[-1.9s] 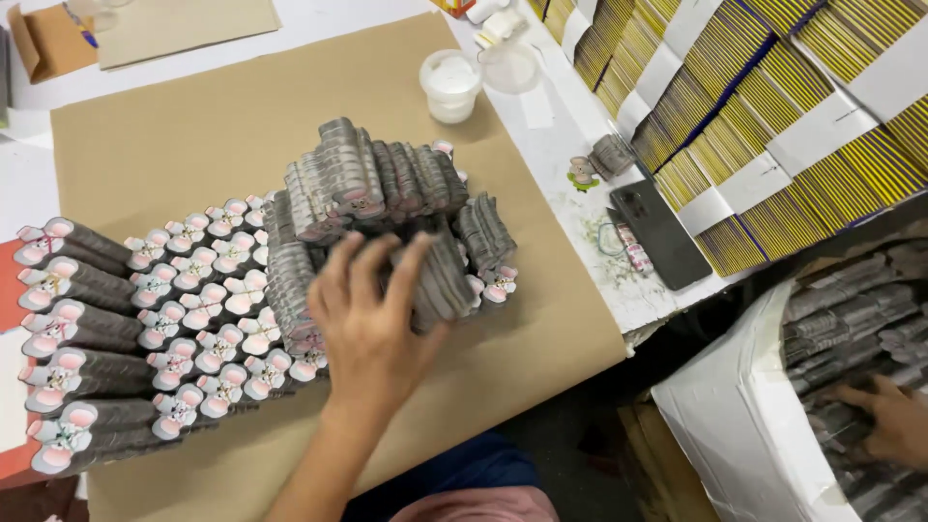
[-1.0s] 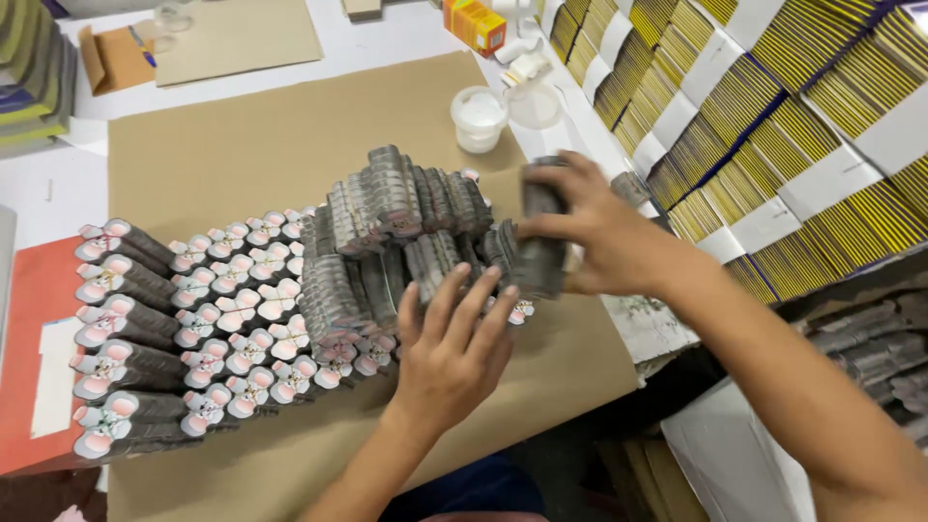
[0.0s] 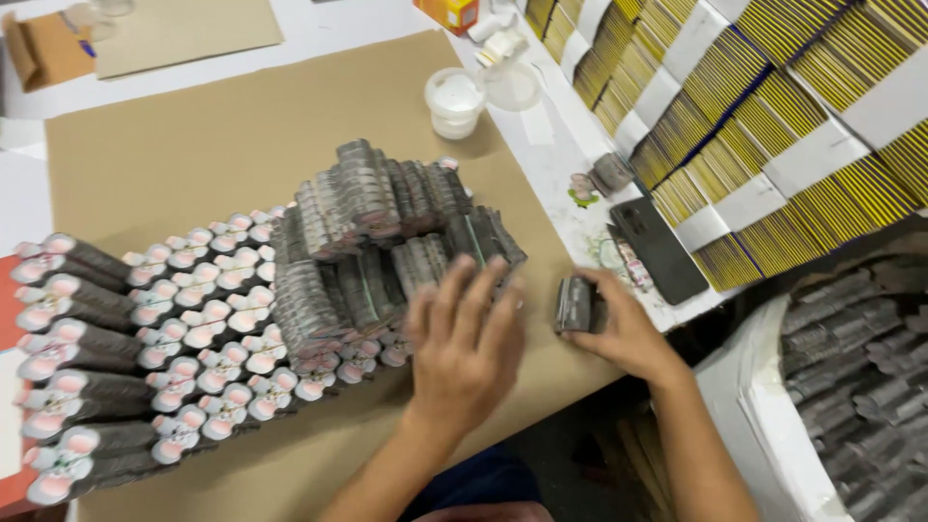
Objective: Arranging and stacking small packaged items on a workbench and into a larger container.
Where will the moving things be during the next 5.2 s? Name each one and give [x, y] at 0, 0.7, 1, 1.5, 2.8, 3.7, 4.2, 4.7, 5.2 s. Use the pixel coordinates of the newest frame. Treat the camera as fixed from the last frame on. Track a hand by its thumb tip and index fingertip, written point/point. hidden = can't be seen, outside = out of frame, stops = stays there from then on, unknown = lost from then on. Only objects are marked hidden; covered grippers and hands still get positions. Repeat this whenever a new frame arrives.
banded bundle of grey mouse cutouts: [577, 304] [603, 326] [613, 327] [582, 322] [597, 299] [592, 315] [553, 424] [276, 473] [156, 432]
left hand: [510, 317]/[505, 282] [590, 360]/[576, 296] [583, 352]/[601, 319] [573, 362]/[569, 294] [573, 346]/[543, 270] [578, 352]/[565, 289] [516, 444]/[526, 434] outside [97, 505]/[64, 492]
right hand: [573, 329]/[585, 261] [602, 361]/[616, 293] [624, 362]/[609, 300] [598, 356]/[594, 282] [595, 341]/[600, 272] [593, 353]/[610, 283] [554, 467]/[561, 400] [315, 479]/[299, 439] [202, 421]/[166, 391]

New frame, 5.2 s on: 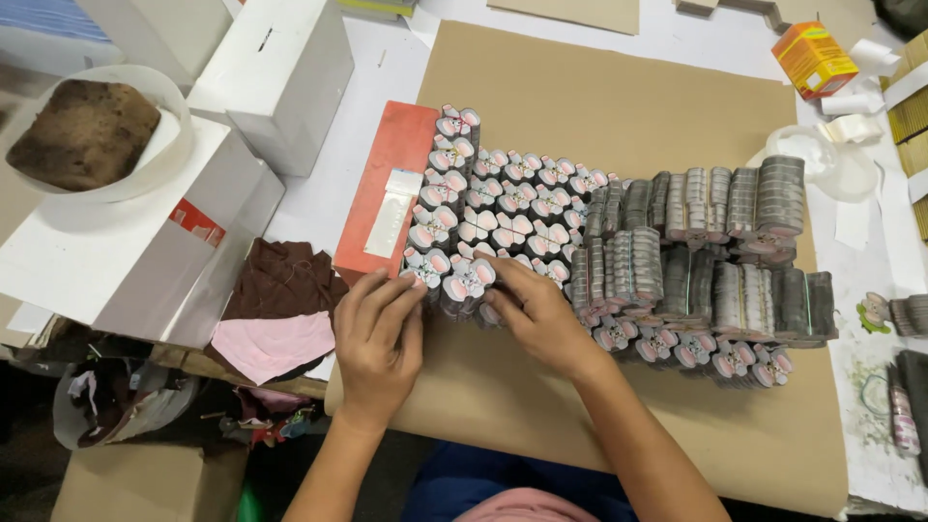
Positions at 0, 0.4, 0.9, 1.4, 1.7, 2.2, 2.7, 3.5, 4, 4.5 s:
ribbed bundle of grey mouse cutouts: [780, 199] [780, 199] [780, 199] [690, 382] [603, 400] [623, 403] [618, 405] [627, 412] [609, 423] [537, 261]
left hand: [415, 306]/[418, 284] [440, 319]/[433, 284] [455, 329]/[426, 283] [576, 414]/[584, 352] [572, 439]/[582, 369] [601, 451]/[617, 380] [585, 453]/[595, 379] [609, 447]/[614, 378] [605, 466]/[585, 374] [500, 340]/[468, 298]
right hand: [486, 295]/[476, 258] [483, 296]/[475, 256] [670, 282]/[735, 214] [687, 435]/[730, 338] [600, 440]/[636, 376] [605, 451]/[645, 384] [615, 446]/[639, 391] [626, 461]/[664, 392] [623, 467]/[646, 382] [567, 253]/[543, 231]

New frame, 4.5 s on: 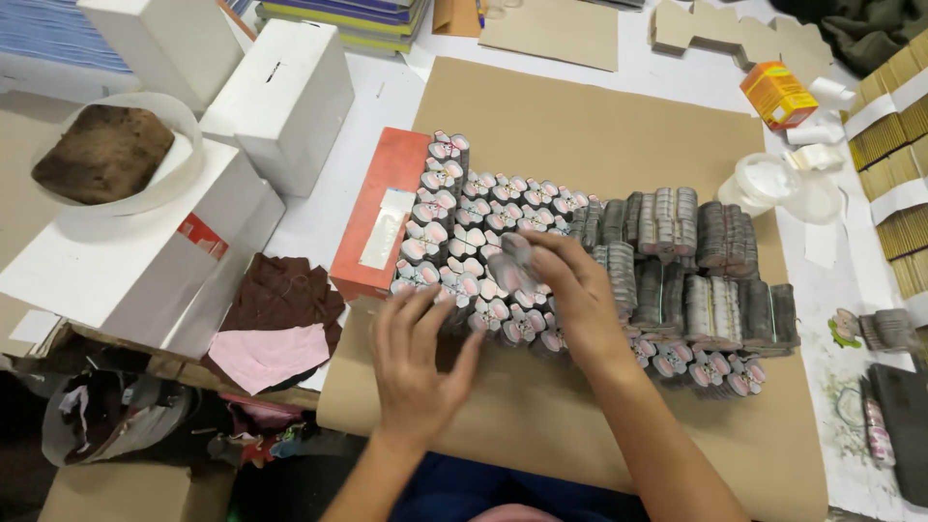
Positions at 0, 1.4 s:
ribbed bundle of grey mouse cutouts: [513, 265] [470, 250]
left hand: [480, 339]/[447, 296] [465, 322]/[416, 279]
right hand: [539, 257]/[520, 239] [501, 225]/[479, 251]

